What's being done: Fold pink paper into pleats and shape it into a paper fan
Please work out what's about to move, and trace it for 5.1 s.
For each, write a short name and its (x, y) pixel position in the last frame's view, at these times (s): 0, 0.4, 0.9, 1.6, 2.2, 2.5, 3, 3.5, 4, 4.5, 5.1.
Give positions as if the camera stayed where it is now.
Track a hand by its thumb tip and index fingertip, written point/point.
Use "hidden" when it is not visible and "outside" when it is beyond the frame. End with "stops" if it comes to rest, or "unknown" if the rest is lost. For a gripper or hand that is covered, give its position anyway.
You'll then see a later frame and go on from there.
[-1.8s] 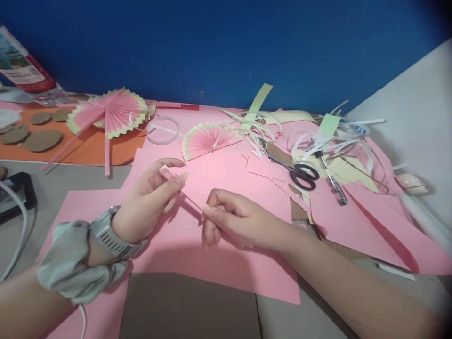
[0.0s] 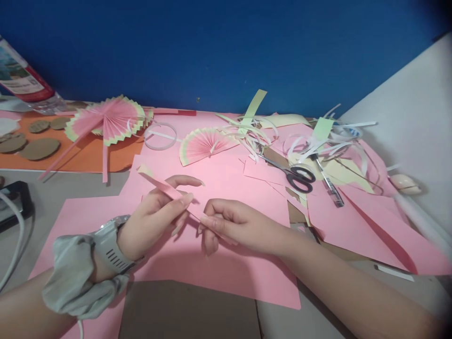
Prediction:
pleated pink paper fan with green and yellow edge: (177, 196) (170, 198) (161, 194) (128, 207) (133, 206) (139, 200) (153, 192) (167, 195) (175, 196) (193, 216) (208, 216)
left hand: (194, 192)/(200, 187) (197, 200)/(201, 195) (204, 205)/(211, 194) (195, 201)/(203, 176) (204, 205)/(209, 187) (202, 198)/(209, 185) (191, 192)/(206, 188) (160, 162)/(181, 179) (141, 149)/(166, 168) (174, 168)/(188, 183) (209, 201)/(208, 203)
right hand: (200, 218)/(210, 233) (200, 232)/(198, 241) (202, 227)/(196, 240) (210, 204)/(211, 216) (201, 209)/(210, 225) (205, 207)/(206, 225) (205, 214)/(207, 229) (207, 214)/(208, 230) (210, 213)/(215, 227) (225, 197)/(203, 230) (208, 213)/(210, 219)

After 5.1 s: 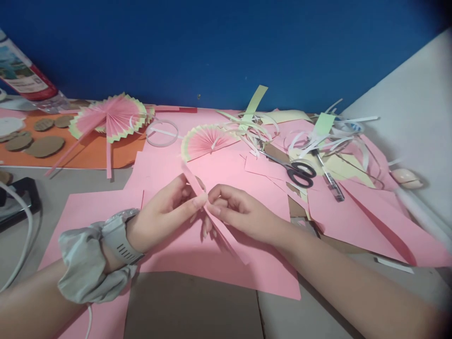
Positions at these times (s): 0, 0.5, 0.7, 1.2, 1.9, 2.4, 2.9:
pleated pink paper fan with green and yellow edge: (210, 209) (202, 207) (201, 212) (201, 221) (197, 251) (196, 246) (196, 231)
left hand: (211, 194)/(210, 197) (204, 193)/(202, 203) (201, 191)/(199, 203) (201, 189)/(191, 209) (209, 200)/(195, 209) (190, 174)/(182, 195) (184, 172)/(186, 183)
right hand: (210, 206)/(212, 212) (208, 209)/(207, 214) (206, 217)/(201, 197) (203, 214)/(205, 221) (199, 240)/(197, 239) (197, 255)/(195, 253) (198, 238)/(190, 240)

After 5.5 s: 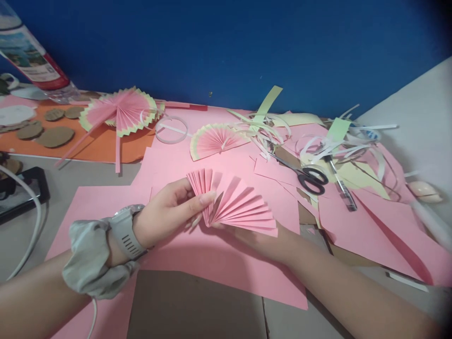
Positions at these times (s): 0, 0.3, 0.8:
right hand: (213, 229)/(198, 208) (214, 229)/(198, 207) (218, 229)/(214, 224)

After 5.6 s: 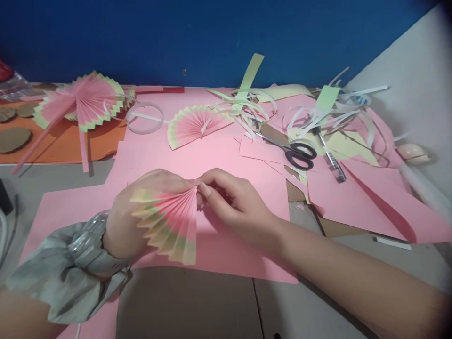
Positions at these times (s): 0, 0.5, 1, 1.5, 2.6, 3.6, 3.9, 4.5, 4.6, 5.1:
pleated pink paper fan with green and yellow edge: (172, 217) (158, 192) (179, 222) (192, 188) (184, 175) (189, 178) (187, 177) (181, 169) (182, 170) (183, 172)
left hand: (186, 190)/(194, 184) (172, 177)/(186, 176) (199, 192)/(198, 205) (188, 168)/(193, 177) (166, 150)/(182, 153) (181, 159)/(187, 168) (180, 157)/(183, 171) (170, 150)/(164, 165) (172, 151)/(166, 166) (173, 153)/(170, 168)
right hand: (203, 188)/(197, 199) (205, 186)/(194, 189) (206, 190)/(197, 187) (209, 186)/(210, 146) (193, 187)/(199, 188) (194, 189)/(198, 187) (195, 183)/(197, 185) (196, 194)/(200, 195) (194, 194)/(201, 198) (197, 193)/(204, 201)

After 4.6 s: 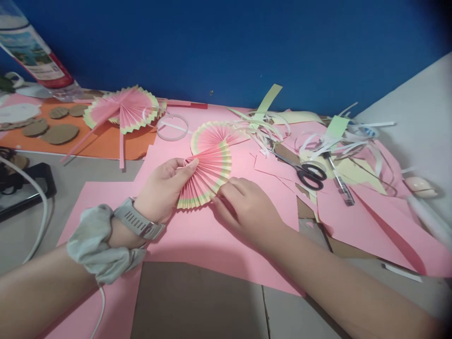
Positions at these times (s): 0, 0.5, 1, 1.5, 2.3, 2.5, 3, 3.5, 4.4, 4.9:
pleated pink paper fan with green and yellow edge: (207, 176) (208, 178) (207, 181) (210, 191) (211, 195) (214, 207) (204, 209) (212, 219) (209, 224) (216, 221)
left hand: (203, 159)/(194, 171) (204, 161)/(196, 173) (205, 161)/(195, 175) (214, 172)/(208, 184) (214, 175)/(206, 187) (218, 187)/(215, 195) (214, 181)/(222, 187) (220, 191)/(231, 200) (224, 195)/(226, 210) (222, 190)/(223, 200)
right hand: (215, 199)/(219, 204) (217, 199)/(221, 207) (228, 198)/(222, 198) (224, 208)/(222, 211) (217, 226)/(221, 209) (237, 192)/(227, 182) (216, 208)/(215, 177) (229, 193)/(223, 193) (233, 195)/(226, 193) (231, 191)/(223, 191)

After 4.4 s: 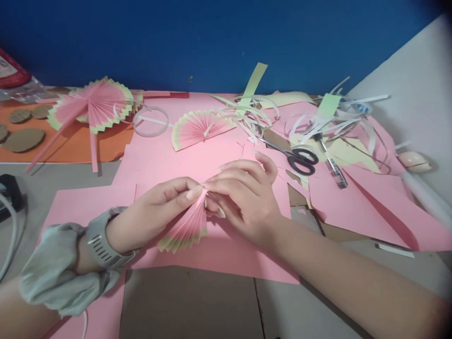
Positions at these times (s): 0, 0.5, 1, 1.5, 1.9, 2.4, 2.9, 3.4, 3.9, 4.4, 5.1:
pleated pink paper fan with green and yellow edge: (189, 224) (199, 219) (198, 232) (190, 265) (215, 255) (215, 261) (201, 263) (219, 244) (216, 233) (210, 223) (197, 202)
left hand: (204, 191)/(209, 207) (203, 186)/(208, 196) (205, 184)/(197, 197) (203, 184)/(194, 198) (206, 189)/(194, 201) (202, 200)/(195, 200) (202, 197)/(197, 203) (203, 200)/(197, 203) (203, 186)/(196, 192) (199, 179)/(192, 187) (198, 180)/(193, 190)
right hand: (216, 190)/(207, 189) (214, 186)/(205, 187) (210, 188)/(203, 189) (205, 195)/(200, 200) (204, 196)/(202, 202) (200, 205)/(198, 209) (200, 202)/(198, 206) (205, 203)/(198, 210) (206, 194)/(197, 199) (210, 191)/(190, 189) (214, 178)/(209, 174)

